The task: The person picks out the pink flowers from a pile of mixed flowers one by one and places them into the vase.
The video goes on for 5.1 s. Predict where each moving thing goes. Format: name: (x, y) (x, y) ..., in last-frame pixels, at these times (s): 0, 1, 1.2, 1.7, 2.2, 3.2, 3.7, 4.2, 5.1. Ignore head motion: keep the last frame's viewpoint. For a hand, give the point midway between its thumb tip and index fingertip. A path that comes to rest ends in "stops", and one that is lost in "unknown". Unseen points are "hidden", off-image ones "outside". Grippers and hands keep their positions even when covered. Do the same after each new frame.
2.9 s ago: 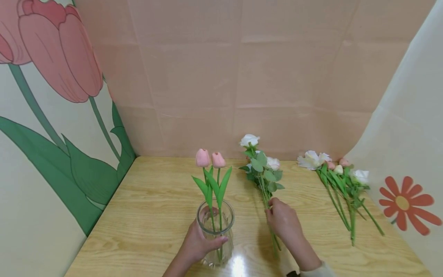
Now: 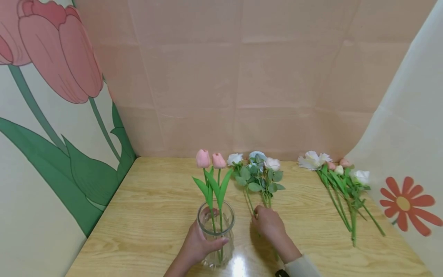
right hand: (266, 217) (274, 211) (279, 210) (295, 207) (308, 207) (322, 205) (334, 206) (341, 208) (351, 212)

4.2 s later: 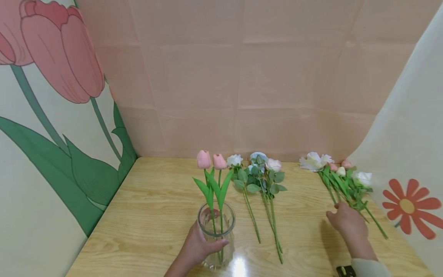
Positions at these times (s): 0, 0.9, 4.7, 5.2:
round white peony with leafy stem: (359, 197) (359, 197) (343, 183) (331, 180)
right hand: (343, 210) (353, 214) (354, 215) (343, 210)

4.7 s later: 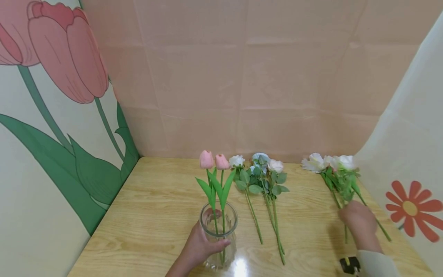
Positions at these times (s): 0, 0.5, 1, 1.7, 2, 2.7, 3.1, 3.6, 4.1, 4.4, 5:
round white peony with leafy stem: (346, 184) (333, 181) (320, 180) (307, 179) (302, 179) (295, 180) (293, 182) (290, 183) (290, 184) (291, 186) (292, 188)
right hand: (357, 217) (346, 212) (334, 208) (323, 206) (319, 207) (313, 207) (309, 209) (306, 210) stops

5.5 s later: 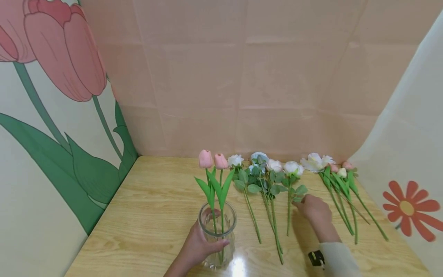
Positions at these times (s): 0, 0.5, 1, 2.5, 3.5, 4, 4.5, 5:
right hand: (311, 207) (329, 202) (338, 204) (359, 210) unknown

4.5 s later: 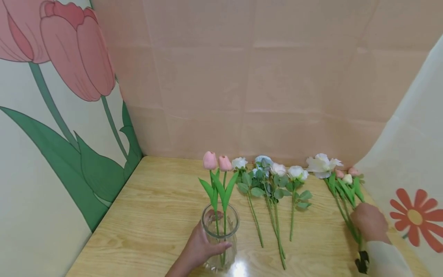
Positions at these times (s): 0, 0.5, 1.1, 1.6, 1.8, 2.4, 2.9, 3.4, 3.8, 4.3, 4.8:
large ruffled white flower with thin bare stem: (325, 170) (324, 166) (318, 163) (308, 162) (304, 163) (293, 166) (289, 170) stops
right hand: (368, 218) (363, 213) (347, 210) (335, 209) (331, 209) (323, 217) (315, 218) (308, 218) (306, 218) (306, 219) (307, 213)

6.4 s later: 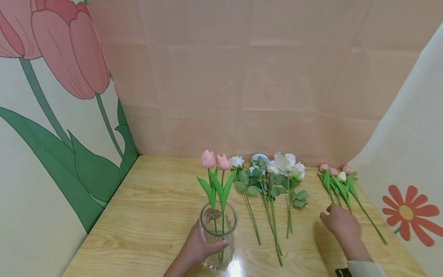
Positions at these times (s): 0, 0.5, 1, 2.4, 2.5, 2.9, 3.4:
right hand: (336, 212) (342, 215) (350, 214) unknown

